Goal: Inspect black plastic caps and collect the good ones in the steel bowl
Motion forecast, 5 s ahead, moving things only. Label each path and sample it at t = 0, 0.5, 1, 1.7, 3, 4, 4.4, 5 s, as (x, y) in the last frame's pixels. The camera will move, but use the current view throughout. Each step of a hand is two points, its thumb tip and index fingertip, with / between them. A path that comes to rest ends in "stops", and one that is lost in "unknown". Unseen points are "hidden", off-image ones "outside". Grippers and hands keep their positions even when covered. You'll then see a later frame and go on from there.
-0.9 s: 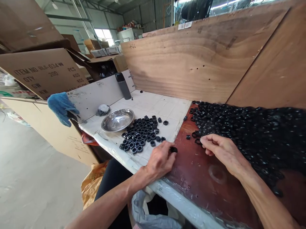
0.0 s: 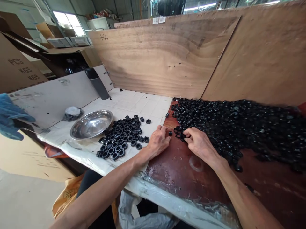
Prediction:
black plastic cap: (170, 134) (170, 133) (169, 123) (172, 134) (173, 135) (171, 134) (173, 139) (162, 144)
left hand: (168, 138)/(169, 132) (167, 134)/(171, 131) (170, 125)/(170, 123) (172, 137)/(171, 131) (175, 139)/(174, 133) (173, 137)/(173, 132) (172, 141)/(175, 136) (163, 145)/(165, 143)
right hand: (188, 139)/(184, 136) (178, 141)/(176, 142) (178, 136)/(177, 133) (177, 136)/(175, 133) (177, 136)/(176, 132) (176, 137)/(175, 137) (176, 134)/(178, 147) (180, 149)/(180, 149)

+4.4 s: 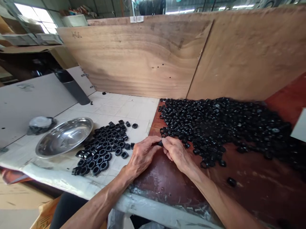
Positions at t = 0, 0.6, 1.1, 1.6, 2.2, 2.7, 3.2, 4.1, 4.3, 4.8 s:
black plastic cap: (160, 143) (150, 149) (138, 145) (138, 145) hidden hidden hidden hidden hidden hidden
black plastic cap: hidden hidden (164, 135) (160, 144) (163, 140) (157, 140) (166, 137) (160, 137) stops
left hand: (159, 146)/(162, 140) (150, 151)/(152, 148) (160, 139)/(162, 137) (158, 148)/(161, 142) (160, 146)/(162, 139) unknown
right hand: (162, 138)/(166, 150) (168, 152)/(169, 152) (182, 147)/(178, 146) (166, 143)/(166, 138) (164, 142)/(162, 137) (160, 142)/(159, 140) (168, 140)/(165, 138) (164, 139)/(167, 144) (164, 139)/(168, 146) (164, 138)/(163, 139)

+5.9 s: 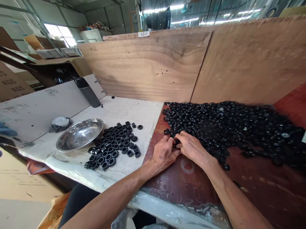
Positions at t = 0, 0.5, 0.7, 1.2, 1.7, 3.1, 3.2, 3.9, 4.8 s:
black plastic cap: (175, 146) (168, 141) (168, 137) (168, 134) (168, 136) (168, 136) (166, 134) hidden hidden
left hand: (177, 149)/(174, 145) (168, 145)/(167, 138) (170, 142)/(167, 133) (169, 141)/(168, 134) (170, 141)/(169, 135) (171, 139)/(168, 135) (169, 138)/(168, 135) (146, 152)/(151, 152) (175, 146)/(163, 124)
right hand: (182, 144)/(178, 142) (174, 138)/(173, 136) (173, 138)/(170, 135) (170, 135)/(172, 131) (173, 134)/(175, 143) (171, 133)/(172, 136) (170, 135)/(171, 133) (182, 130)/(185, 136) (211, 170)/(216, 156)

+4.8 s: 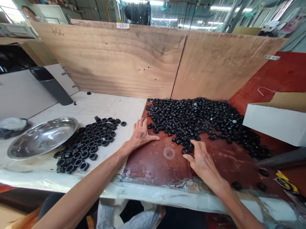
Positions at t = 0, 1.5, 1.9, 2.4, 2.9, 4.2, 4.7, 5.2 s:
black plastic cap: hidden (149, 154) (143, 151) (147, 143) (153, 135) (151, 136) (151, 136) (152, 139)
left hand: (158, 139)/(146, 119) (152, 155)/(150, 149) (142, 155)/(144, 148) (149, 147)/(148, 138) (154, 142)/(151, 134) (153, 141)/(153, 136) (153, 142)/(154, 137) (153, 144)/(154, 140)
right hand: (187, 153)/(190, 141) (155, 152)/(152, 153) (152, 158)/(151, 156) (152, 142)/(151, 138) (157, 138)/(154, 135) (155, 141)/(157, 142) (155, 138)/(156, 141) (154, 140)/(155, 143)

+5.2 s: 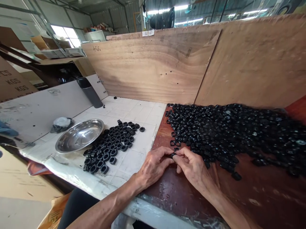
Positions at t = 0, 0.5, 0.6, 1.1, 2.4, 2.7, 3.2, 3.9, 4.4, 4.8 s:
black plastic cap: (173, 155) (146, 145) (144, 138) stops
black plastic cap: hidden (177, 151) (177, 151) (177, 151) (185, 157) (186, 157) (186, 159) stops
left hand: (173, 160)/(175, 155) (151, 148)/(150, 146) (158, 150)/(158, 150) (175, 158)/(175, 152) (185, 164)/(185, 155) (185, 165)/(186, 156) (185, 166)/(189, 156) (186, 164)/(187, 157) (187, 163)/(187, 158) (187, 166)/(190, 159)
right hand: (175, 155)/(175, 158) (191, 157)/(192, 157) (193, 157)/(192, 155) (207, 161)/(207, 157) (190, 161)/(188, 158) (190, 162)/(189, 158) (191, 160)/(190, 156) (190, 161)/(187, 158) (191, 160)/(189, 155) (190, 160)/(190, 153)

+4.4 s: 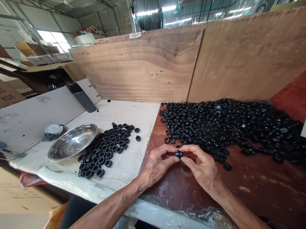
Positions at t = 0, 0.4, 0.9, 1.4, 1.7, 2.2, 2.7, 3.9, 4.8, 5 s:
black plastic cap: (179, 154) (180, 155) (178, 154) (179, 154) (179, 155) (178, 153) (180, 156) (180, 158) (138, 145) (138, 145)
black plastic cap: hidden hidden hidden hidden hidden hidden hidden hidden (190, 160) (188, 153)
left hand: (179, 159)/(180, 154) (179, 161)/(181, 154) (181, 160)/(179, 154) (180, 159)/(179, 154) (180, 161)/(180, 154) (178, 156)/(178, 152) (180, 159)/(180, 153) (178, 163)/(179, 158) (179, 152)/(180, 147) (174, 154)/(178, 150)
right hand: (183, 156)/(181, 151) (183, 155)/(183, 149) (183, 158)/(180, 157) (183, 157)/(180, 153) (183, 156)/(183, 159) (183, 159)/(186, 162) (183, 154)/(186, 162) (181, 159)/(180, 161) (191, 162)/(188, 160) (187, 156)/(185, 153)

